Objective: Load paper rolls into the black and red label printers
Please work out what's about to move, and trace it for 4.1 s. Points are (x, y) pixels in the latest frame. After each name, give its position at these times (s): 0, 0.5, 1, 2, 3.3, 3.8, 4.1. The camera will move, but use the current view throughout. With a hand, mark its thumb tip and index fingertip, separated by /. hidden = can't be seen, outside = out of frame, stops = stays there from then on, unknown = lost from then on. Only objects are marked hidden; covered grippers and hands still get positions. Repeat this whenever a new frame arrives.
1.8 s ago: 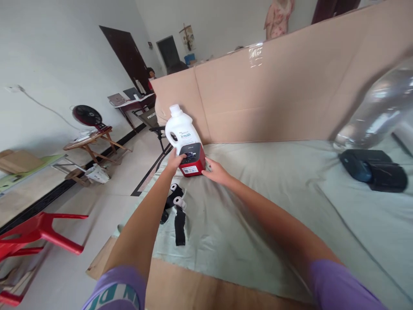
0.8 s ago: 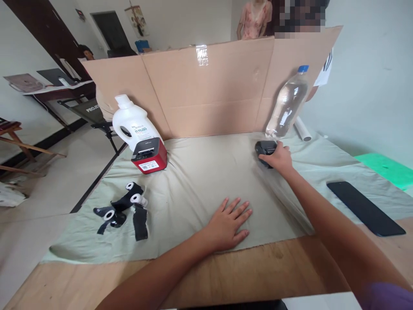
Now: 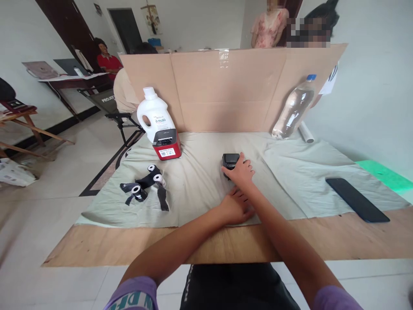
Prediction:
left hand: (256, 213)/(258, 200) (222, 164)/(221, 158) (224, 163)/(224, 159) (224, 164)/(221, 165) (223, 151)/(222, 159) (225, 151)/(226, 154) (230, 163)/(235, 159)
right hand: (225, 166)/(242, 154) (241, 155)/(237, 155) stops

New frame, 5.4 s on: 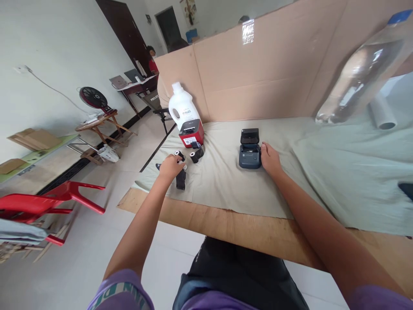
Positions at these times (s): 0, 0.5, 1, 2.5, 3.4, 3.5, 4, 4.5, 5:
black label printer: (250, 155) (249, 155) (245, 146) (245, 146) (245, 146) (245, 146) (243, 150) (242, 150) (240, 148)
black paper roll with white core: (180, 159) (181, 161) (235, 155) (235, 161) (250, 148) (249, 148) (250, 150) (250, 150) hidden
left hand: (183, 163)/(182, 160) (184, 164)/(184, 157) (235, 160)/(229, 145) (231, 166)/(236, 156) (245, 176)/(243, 159) (244, 175)/(244, 160) (246, 173)/(249, 163) (247, 171)/(249, 170) (247, 172)/(249, 171)
right hand: (263, 145)/(260, 142) (262, 146)/(258, 142) (232, 154)/(230, 150) (237, 156)/(230, 150) (253, 148)/(249, 144) (253, 148)/(249, 145) (255, 146)/(257, 139) (254, 135)/(257, 131) (250, 150)/(247, 143)

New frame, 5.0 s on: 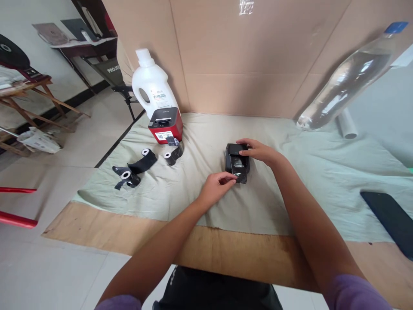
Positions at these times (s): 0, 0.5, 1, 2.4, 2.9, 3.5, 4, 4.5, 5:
black label printer: (237, 160) (235, 162) (236, 162) (237, 161) (237, 162) (234, 156) (313, 139) (315, 138) (319, 141)
left hand: (235, 181)/(237, 179) (235, 181)/(237, 178) (234, 181)/(236, 177) (233, 153)/(227, 144) (233, 152)/(227, 144) (225, 152)/(226, 145) (226, 156)/(230, 151) (226, 157)/(230, 150) (159, 119)/(161, 114)
right hand: (240, 153)/(236, 144) (239, 154)/(237, 144) (239, 154)/(239, 144) (244, 155)/(240, 144) (244, 154)/(240, 145) (225, 165)/(237, 143) (301, 145)/(318, 132) (305, 142)/(322, 132) (229, 128)/(235, 117)

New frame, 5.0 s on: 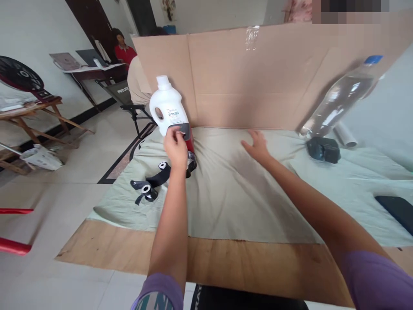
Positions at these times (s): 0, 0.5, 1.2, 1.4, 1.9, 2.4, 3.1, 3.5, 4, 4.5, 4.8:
red label printer: (181, 136) (180, 138) (240, 131) (260, 152) (258, 163) stops
left hand: (179, 135)/(180, 130) (171, 140)/(171, 139) (230, 138)/(225, 129) (251, 159)/(243, 147) (250, 169)/(242, 157) (244, 168)/(240, 159) (242, 165)/(240, 165) (238, 164)/(239, 166) (238, 166)/(239, 163) (239, 159)/(242, 161) (252, 153)/(254, 154)
right hand: (241, 141)/(245, 131) (178, 143)/(188, 126) (240, 146)/(257, 118) (259, 166)/(274, 138) (258, 175)/(274, 151) (255, 177)/(272, 153) (256, 177)/(266, 157) (256, 177)/(268, 154) (257, 177)/(272, 152) (259, 177)/(267, 156) (259, 178)/(267, 157)

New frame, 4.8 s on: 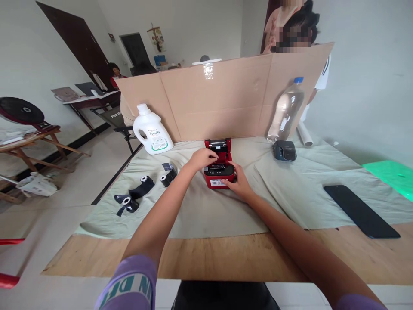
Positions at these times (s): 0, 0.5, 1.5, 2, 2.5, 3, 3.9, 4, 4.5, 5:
black paper roll with white core: (166, 178) (166, 178) (165, 176) (172, 181) (212, 163) (219, 160) (218, 166) stops
black paper roll with white core: (219, 164) (219, 160) (150, 181) (154, 181) stops
left hand: (216, 160)/(218, 161) (218, 164)/(218, 160) (164, 179)/(160, 178) (174, 181)/(173, 173) (206, 149)/(209, 157) (220, 170)/(217, 165) (224, 176)/(228, 179) (224, 177)/(229, 180) (222, 185)/(221, 171) (210, 182)/(215, 172)
right hand: (222, 180)/(228, 162) (222, 180)/(227, 162) (222, 180)/(227, 162) (223, 179)/(229, 159) (210, 164)/(205, 160) (219, 157)/(217, 155) (220, 157)/(221, 158) (223, 149)/(226, 152) (228, 142)/(228, 145) (230, 150)/(229, 151)

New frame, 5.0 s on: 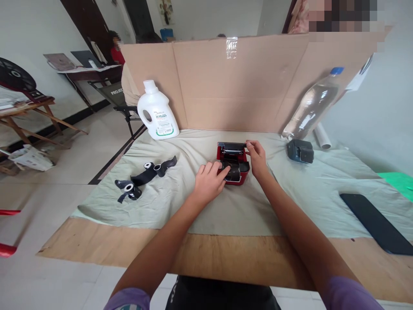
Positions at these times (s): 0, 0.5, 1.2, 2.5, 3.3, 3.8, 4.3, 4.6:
black label printer: (300, 152) (300, 152) (300, 152) (300, 152) (300, 152) (301, 150) (275, 157) (239, 164)
red label printer: (233, 165) (232, 162) (233, 162) (181, 137) (168, 141) stops
left hand: (223, 177)/(229, 167) (223, 175)/(230, 172) (226, 172)/(220, 154) (179, 150)/(173, 131) (180, 158)/(179, 149) (234, 207)/(238, 190) (234, 210)/(240, 193) (236, 219)/(242, 202)
right hand: (248, 145)/(245, 145) (244, 157)/(244, 143) (244, 159)/(245, 145) unknown

